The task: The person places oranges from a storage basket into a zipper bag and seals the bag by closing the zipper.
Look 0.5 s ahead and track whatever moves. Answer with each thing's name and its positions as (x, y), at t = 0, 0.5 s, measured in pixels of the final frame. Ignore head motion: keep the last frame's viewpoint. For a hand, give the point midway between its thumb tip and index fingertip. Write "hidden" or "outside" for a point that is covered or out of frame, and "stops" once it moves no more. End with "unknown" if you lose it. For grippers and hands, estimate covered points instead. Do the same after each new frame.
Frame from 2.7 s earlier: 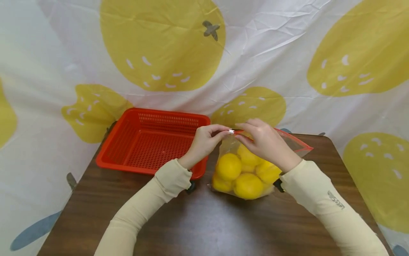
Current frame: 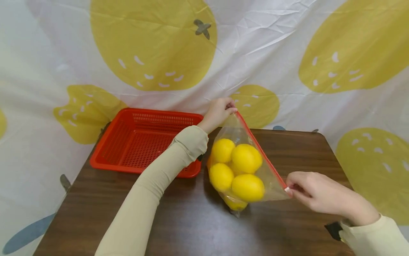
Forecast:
clear zipper bag of yellow oranges: (242, 167) (231, 166)
left hand: (237, 111) (245, 110)
right hand: (285, 189) (246, 169)

